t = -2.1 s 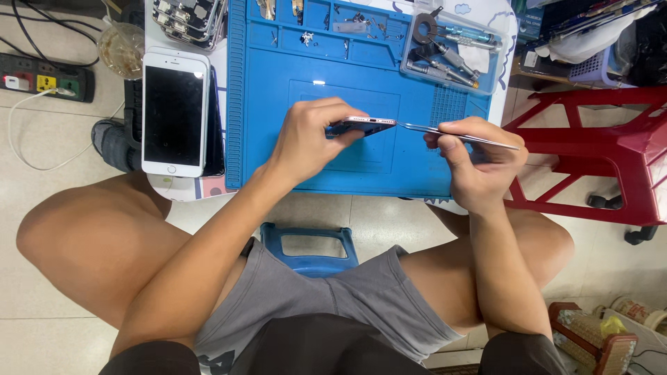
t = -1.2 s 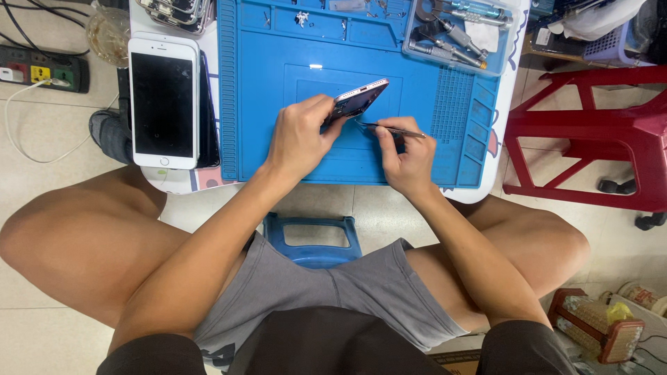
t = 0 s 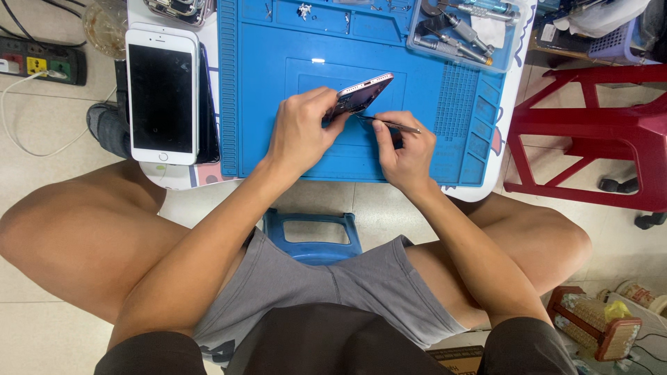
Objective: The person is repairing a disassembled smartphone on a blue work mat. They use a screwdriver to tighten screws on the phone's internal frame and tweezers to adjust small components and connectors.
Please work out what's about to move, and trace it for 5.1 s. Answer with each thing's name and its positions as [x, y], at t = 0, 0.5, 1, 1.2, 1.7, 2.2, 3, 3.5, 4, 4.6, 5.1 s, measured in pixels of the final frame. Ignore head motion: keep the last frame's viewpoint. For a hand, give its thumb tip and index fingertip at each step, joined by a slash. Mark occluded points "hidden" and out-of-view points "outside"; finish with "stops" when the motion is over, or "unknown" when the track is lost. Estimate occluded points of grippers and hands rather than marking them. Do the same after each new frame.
curved metal tweezers: [389, 124] [390, 123] [390, 125] [389, 125] [407, 124] [471, 109] [459, 95] [472, 100] [436, 138] stops
left hand: [343, 110]/[332, 120] [343, 108]/[331, 119] [343, 108]/[334, 117] [342, 108]/[336, 114] [345, 110]/[361, 83] [383, 107]/[389, 76] [389, 97]/[396, 99] stops
right hand: [378, 118]/[376, 118] [378, 118]/[377, 118] [378, 120]/[377, 119] [379, 120]/[376, 119] [392, 119]/[389, 119] [461, 108]/[451, 106] [442, 93]/[430, 95] [451, 99]/[442, 100] [428, 129]/[415, 130] [432, 134]/[410, 135] [428, 133]/[409, 135]

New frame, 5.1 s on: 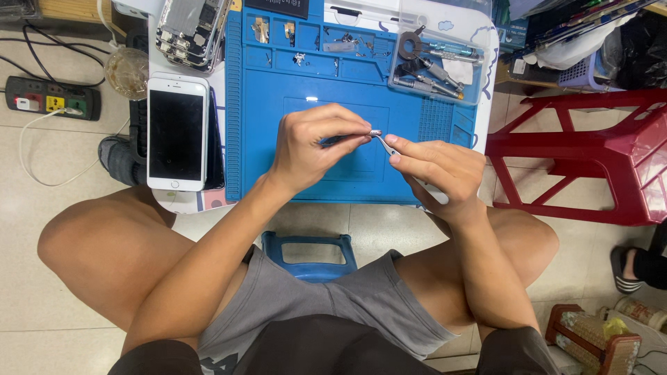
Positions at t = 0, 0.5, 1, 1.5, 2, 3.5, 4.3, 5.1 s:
opened rose-gold smartphone housing: [345, 138] [350, 134] [347, 128] [342, 127] [344, 129] [344, 130] [344, 129] [343, 121]
curved metal tweezers: [407, 165] [415, 164] [381, 155] [375, 152] [376, 152] [376, 153] [377, 152] [402, 140]
left hand: [369, 131]/[374, 133] [344, 138]/[355, 129] [333, 138]/[336, 138] [336, 139]/[329, 148] [336, 140]/[333, 146] [335, 141]/[340, 139] [335, 141]/[339, 139] [336, 136]/[334, 139]
right hand: [403, 158]/[386, 161] [400, 161]/[402, 162] [371, 151]/[368, 149] [367, 147]/[365, 145] [364, 146]/[364, 145] [364, 147]/[363, 146] [365, 147]/[364, 146] [393, 148]/[396, 129]

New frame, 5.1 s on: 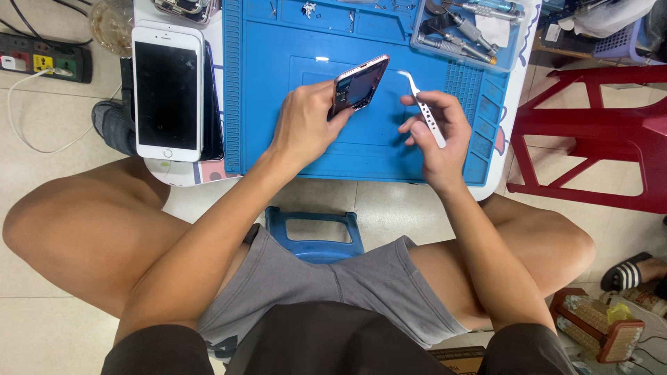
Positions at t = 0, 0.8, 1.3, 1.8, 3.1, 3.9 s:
curved metal tweezers: [425, 110] [382, 126] stops
left hand: [350, 104]/[348, 107] [352, 105]/[356, 90] [350, 106]/[344, 102] stops
right hand: [415, 120]/[419, 97] [377, 119]/[373, 118] stops

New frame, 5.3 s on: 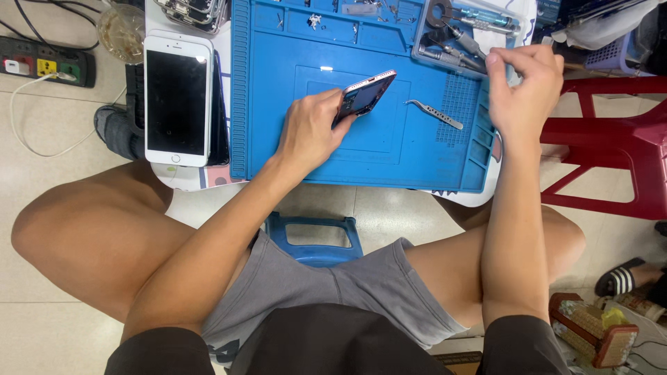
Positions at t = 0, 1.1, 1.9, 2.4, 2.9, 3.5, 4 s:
gray precision screwdriver: [468, 44] [406, 108] [397, 107] [377, 106] stops
right hand: [491, 56]/[489, 53] [400, 103]/[399, 97] [398, 101]/[408, 100] [380, 103]/[388, 105] stops

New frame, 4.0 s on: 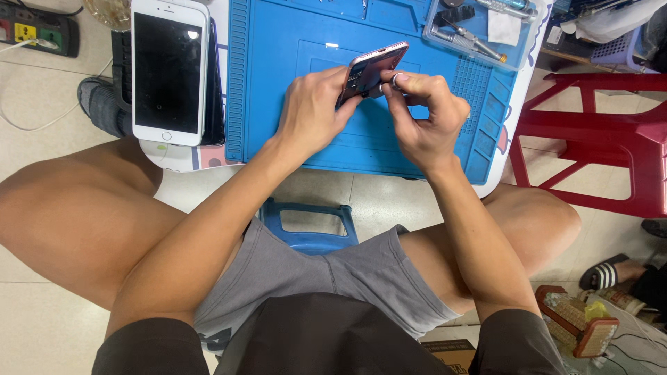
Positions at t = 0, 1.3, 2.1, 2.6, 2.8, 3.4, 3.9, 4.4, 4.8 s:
opened rose-gold smartphone housing: [370, 73] [367, 68] [366, 62] [361, 57] [360, 57] [363, 59] [378, 55] [375, 69] [376, 76]
gray precision screwdriver: [386, 85] [385, 86] [397, 86] [385, 84] [389, 83] [405, 82] [424, 87] [434, 85] [430, 83]
left hand: [358, 96]/[360, 82] [360, 94]/[359, 82] [361, 96]/[354, 46] [357, 96]/[344, 75] [357, 97]/[338, 80] [358, 98]/[347, 36] [354, 74]/[374, 67] [381, 109]/[381, 92] [387, 108]/[382, 100]
right hand: [389, 85]/[401, 86] [391, 83]/[404, 85] [409, 79]/[425, 78] [397, 78]/[412, 74] [400, 77]/[417, 73] [416, 75]/[434, 71] [446, 77]/[467, 76] [466, 72]/[486, 68] [457, 71]/[478, 68]

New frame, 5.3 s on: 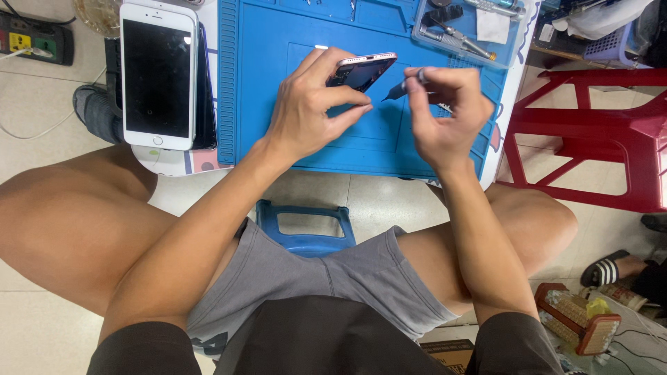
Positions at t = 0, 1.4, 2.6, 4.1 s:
gray precision screwdriver: [405, 86] [413, 99] stops
right hand: [415, 78]/[428, 75] [398, 105]/[437, 76] stops

